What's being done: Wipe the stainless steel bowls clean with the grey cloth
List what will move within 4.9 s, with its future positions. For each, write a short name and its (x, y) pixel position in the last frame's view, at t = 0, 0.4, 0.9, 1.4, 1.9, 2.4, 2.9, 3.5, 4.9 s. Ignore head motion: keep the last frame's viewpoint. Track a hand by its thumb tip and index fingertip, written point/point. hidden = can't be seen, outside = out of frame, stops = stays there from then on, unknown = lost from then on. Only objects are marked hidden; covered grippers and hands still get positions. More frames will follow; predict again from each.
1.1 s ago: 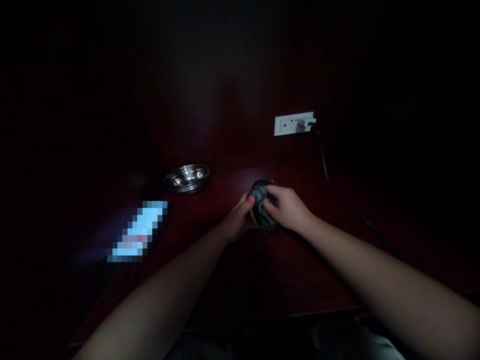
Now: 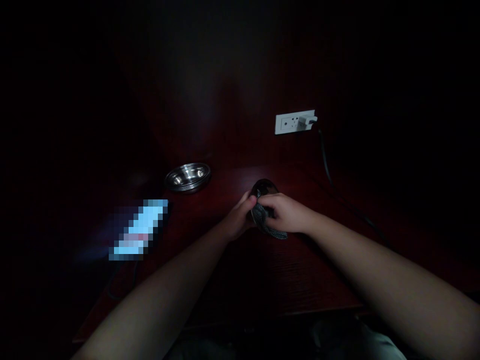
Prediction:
grey cloth: (266, 219) (266, 217) (265, 206) (263, 201) (264, 218) (265, 209) (263, 201) (265, 219) (265, 205)
right hand: (266, 218)/(266, 219) (267, 214)/(267, 216) (269, 202)/(267, 202) (266, 198)/(265, 200) (266, 218)/(266, 218) (269, 206)/(267, 206) (267, 199)/(262, 197) (266, 217)/(264, 217) (267, 198)/(265, 198)

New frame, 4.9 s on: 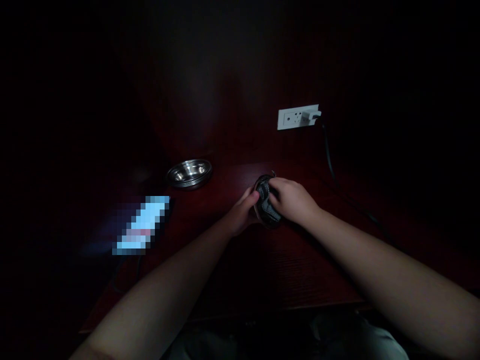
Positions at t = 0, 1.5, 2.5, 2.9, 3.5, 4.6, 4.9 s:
grey cloth: (267, 201) (267, 211) stops
right hand: (269, 194)/(267, 194) (268, 207)/(267, 208) stops

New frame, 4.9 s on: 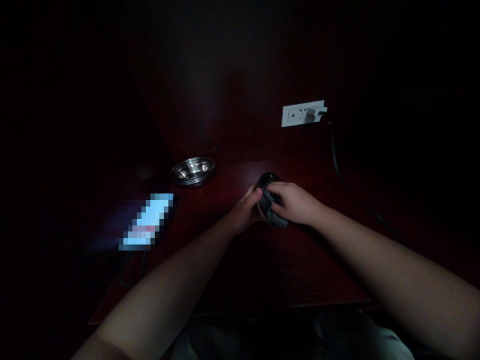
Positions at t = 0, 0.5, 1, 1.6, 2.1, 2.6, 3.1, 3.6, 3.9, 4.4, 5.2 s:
grey cloth: (271, 206) (270, 207) (270, 212) (269, 197) (273, 208) (270, 212) (271, 197) (272, 194) (278, 186) (285, 178) (274, 217)
right hand: (272, 204)/(272, 203) (272, 205)/(272, 204) (272, 210)/(269, 210) (269, 196)/(264, 197) (273, 203)/(268, 203) (272, 210)/(269, 210) (274, 197)/(268, 196) (275, 194)/(269, 191) (281, 185)/(276, 183) (286, 178)/(282, 173) (275, 216)/(269, 216)

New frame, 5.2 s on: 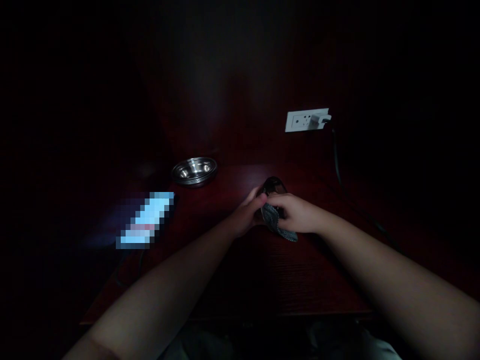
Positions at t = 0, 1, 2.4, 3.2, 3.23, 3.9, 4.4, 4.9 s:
stainless steel bowl: (274, 202) (273, 201) (263, 197) (268, 208) (268, 208) (263, 191) (263, 192) (266, 195)
grey cloth: (275, 221) (272, 214) (287, 185) (286, 191) (286, 191) (288, 184) (288, 186) (288, 188)
left hand: (266, 194)/(270, 186) (264, 192)/(270, 187) (243, 185)/(264, 185) (248, 187)/(270, 198) (249, 187)/(270, 199) (262, 200)/(258, 188) (258, 199)/(257, 185) (263, 200)/(260, 191)
right hand: (276, 220)/(270, 220) (274, 211)/(269, 213) (283, 187)/(277, 187) (282, 190)/(277, 195) (282, 191)/(277, 195) (286, 183)/(282, 187) (288, 185)/(286, 191) (288, 183)/(289, 192)

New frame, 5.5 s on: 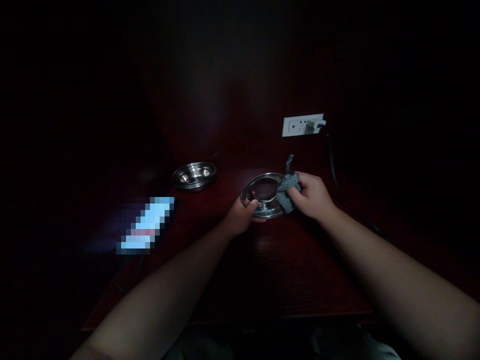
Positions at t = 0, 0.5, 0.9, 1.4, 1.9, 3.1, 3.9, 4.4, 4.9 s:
stainless steel bowl: (265, 196) (264, 190) (265, 185) (266, 191) (264, 188) (264, 194) (263, 193) (264, 195) (265, 196)
left hand: (263, 201)/(259, 194) (260, 195)/(254, 185) (261, 196)/(253, 182) (260, 199)/(257, 188) (265, 198)/(251, 177) (262, 201)/(257, 186) (261, 197)/(252, 179) (264, 199)/(258, 182) (263, 198)/(259, 185)

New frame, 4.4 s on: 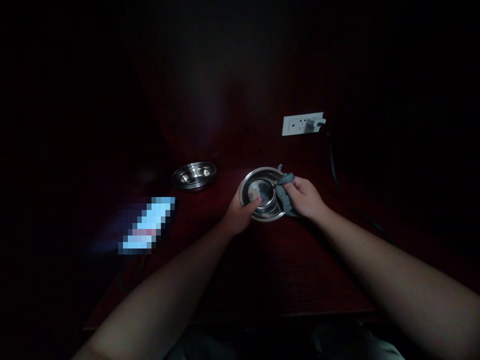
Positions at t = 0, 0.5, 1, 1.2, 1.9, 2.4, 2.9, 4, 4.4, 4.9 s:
stainless steel bowl: (264, 194) (265, 195) (266, 197) (268, 199) (268, 200) (265, 190) (266, 192) (270, 199) (270, 201) (271, 203)
left hand: (264, 198)/(257, 181) (263, 197)/(259, 184) (263, 197)/(261, 184) (264, 198)/(262, 184) (261, 196)/(259, 182) (266, 201)/(253, 175) (263, 200)/(255, 178) (266, 206)/(260, 181) stops

